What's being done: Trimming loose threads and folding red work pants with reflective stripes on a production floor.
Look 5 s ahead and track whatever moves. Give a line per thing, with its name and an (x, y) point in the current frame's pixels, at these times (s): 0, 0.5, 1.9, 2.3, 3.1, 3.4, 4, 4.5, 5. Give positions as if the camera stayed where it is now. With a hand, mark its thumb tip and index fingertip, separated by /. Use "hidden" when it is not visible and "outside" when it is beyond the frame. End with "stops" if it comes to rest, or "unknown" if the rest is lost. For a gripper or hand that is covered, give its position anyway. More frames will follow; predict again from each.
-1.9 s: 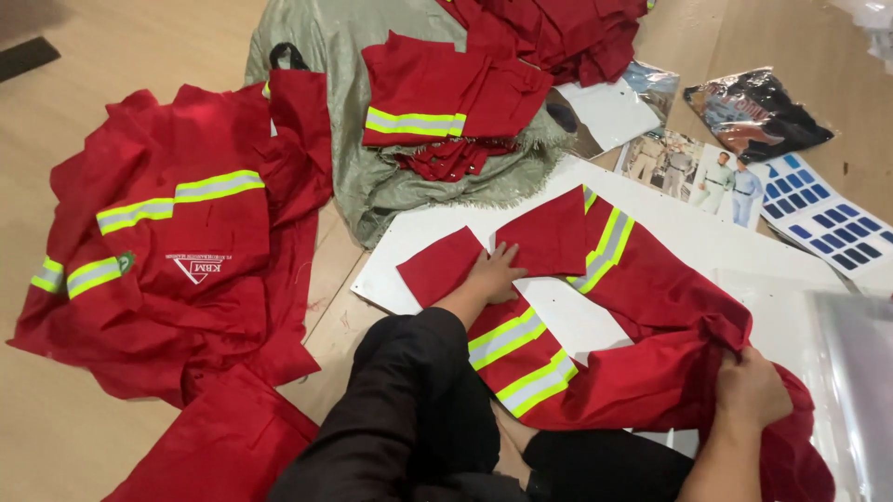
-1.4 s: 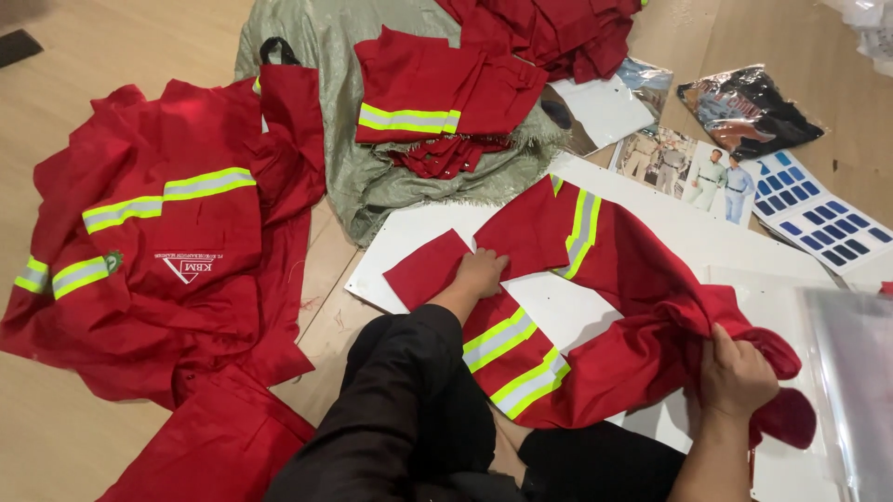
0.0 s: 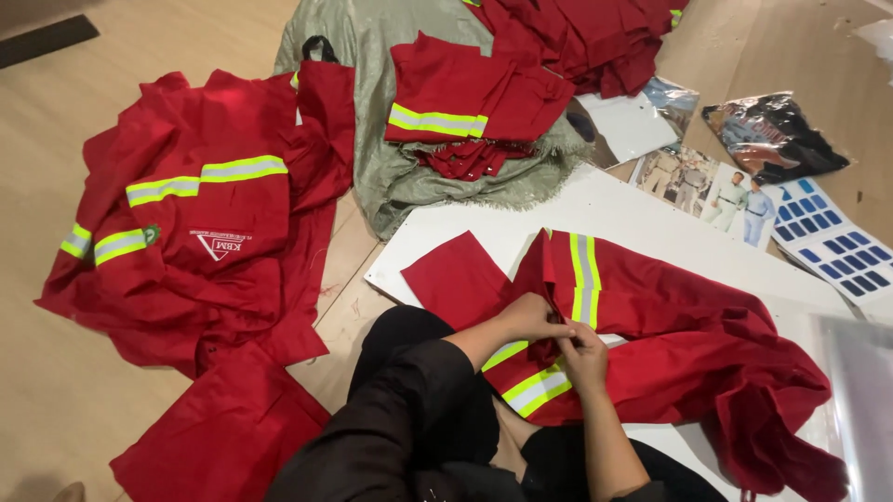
red work pants with reflective stripes: (656, 335) (659, 335) (659, 338) (656, 337) (642, 337) (633, 338) (643, 338) (643, 338) (643, 377)
left hand: (572, 333)/(541, 335) (558, 329)/(541, 327) (549, 315)/(546, 302) (541, 311)/(562, 289) (508, 277)/(512, 274) (460, 240)/(443, 227) (460, 249)/(431, 218) (474, 258)/(458, 229) (465, 262)/(470, 242)
right hand: (556, 333)/(558, 324) (559, 332)/(564, 320) (567, 331)/(566, 322) (550, 336)/(570, 315) (531, 355)/(535, 325) (538, 364)/(542, 347) (670, 405)/(703, 404) (710, 373)/(718, 366) (814, 454)/(822, 444)

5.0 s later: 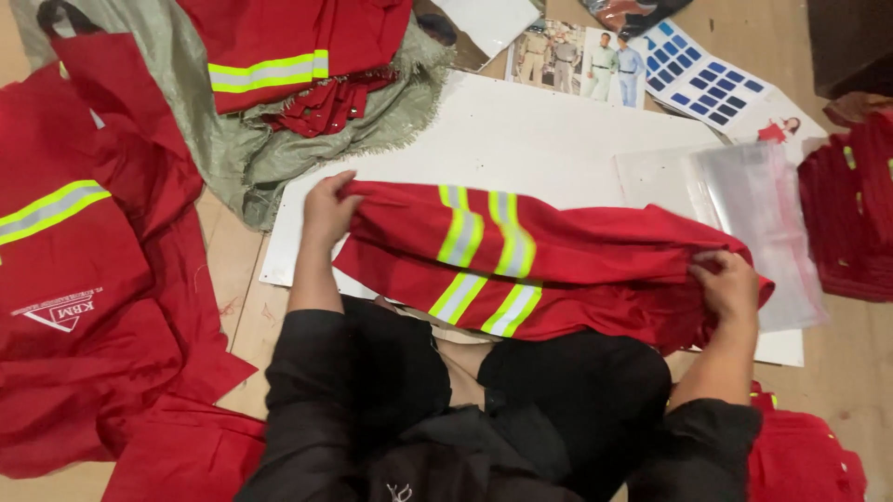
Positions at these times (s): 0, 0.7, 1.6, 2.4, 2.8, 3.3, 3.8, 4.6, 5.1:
red work pants with reflective stripes: (558, 258) (505, 245) (494, 247) (534, 221) (513, 266) (509, 185) (510, 239) (497, 237) (456, 231)
left hand: (357, 200)/(354, 175) (259, 208)/(262, 203) (240, 211)/(244, 205) (264, 137)/(279, 133) (275, 221)/(280, 216) (275, 181)/(277, 175) (354, 268)/(357, 240) (406, 280)/(417, 236) (400, 267)/(371, 227)
right hand: (693, 272)/(698, 262) (608, 271)/(609, 264) (604, 290)/(606, 289) (766, 197)/(761, 182) (708, 255)/(698, 248) (683, 226)/(678, 213) (630, 282)/(625, 264) (690, 258)/(689, 271) (613, 262)/(614, 268)

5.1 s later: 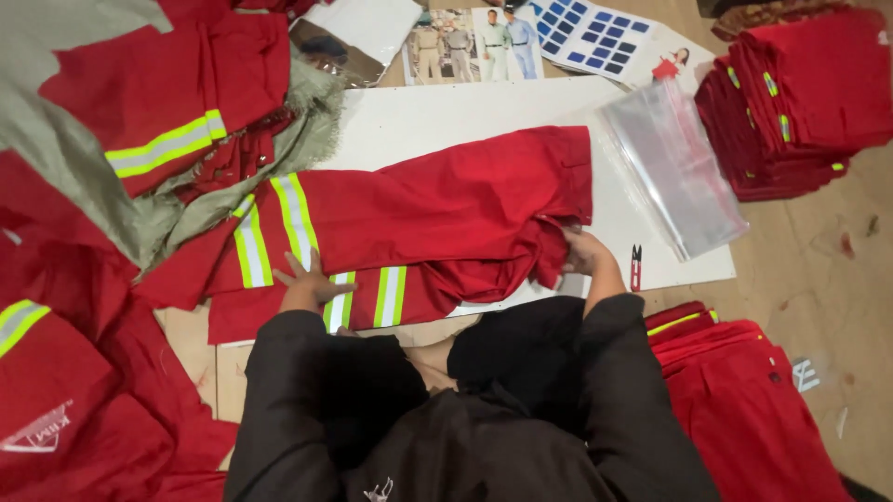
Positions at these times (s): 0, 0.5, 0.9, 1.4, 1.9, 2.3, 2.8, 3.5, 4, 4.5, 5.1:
red work pants with reflective stripes: (398, 234) (389, 234) (401, 239) (401, 237) (402, 240) (395, 239) (396, 238) (401, 227) (439, 213) (439, 230) (436, 226)
left hand: (352, 285)/(311, 253) (338, 305)/(305, 249) (318, 315)/(298, 253) (313, 315)/(296, 252) (313, 317)/(296, 254) (312, 314)/(292, 251) (310, 317)/(291, 255) (323, 303)/(294, 245) (291, 255)/(270, 255) (248, 274)/(224, 259) (252, 254)/(253, 248)
right hand: (555, 224)/(559, 228) (515, 204)/(514, 206) (652, 222)/(645, 213) (591, 232)/(606, 227) (565, 192)/(569, 186) (556, 209)/(579, 202) (619, 186)/(624, 165) (613, 224)/(620, 227) (585, 205)/(588, 196) (531, 260)/(537, 256) (527, 271)/(523, 269)

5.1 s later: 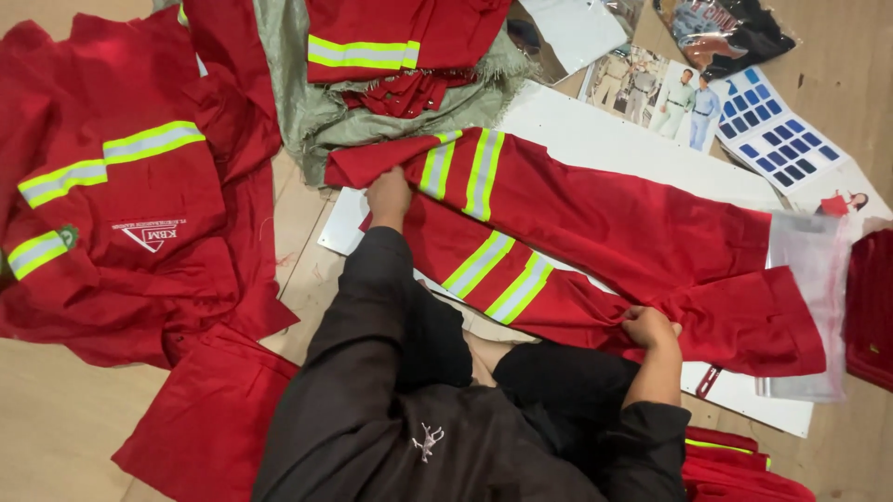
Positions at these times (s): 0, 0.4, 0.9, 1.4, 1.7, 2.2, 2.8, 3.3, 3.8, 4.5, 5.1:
red work pants with reflective stripes: (565, 240) (590, 242) (580, 239) (562, 213) (559, 224) (569, 227) (567, 247) (560, 227) (560, 220) (554, 212) (551, 215)
left hand: (397, 184)/(398, 180) (462, 86)/(473, 46) (395, 180)/(398, 178) (338, 125)/(322, 130) (299, 143)/(295, 142) (325, 130)/(316, 133) (375, 181)/(355, 169) (357, 193)/(348, 204) (378, 161)/(369, 173) (364, 215)/(355, 220) (307, 196)/(303, 201)
right hand: (626, 324)/(621, 320) (630, 321)/(627, 318) (623, 317)/(616, 310) (635, 279)/(635, 278) (640, 286)/(636, 279) (678, 272)/(680, 266) (581, 248)/(593, 231) (553, 243)/(588, 222) (565, 237)/(595, 210) (650, 335)/(670, 303) (679, 385)/(684, 374)

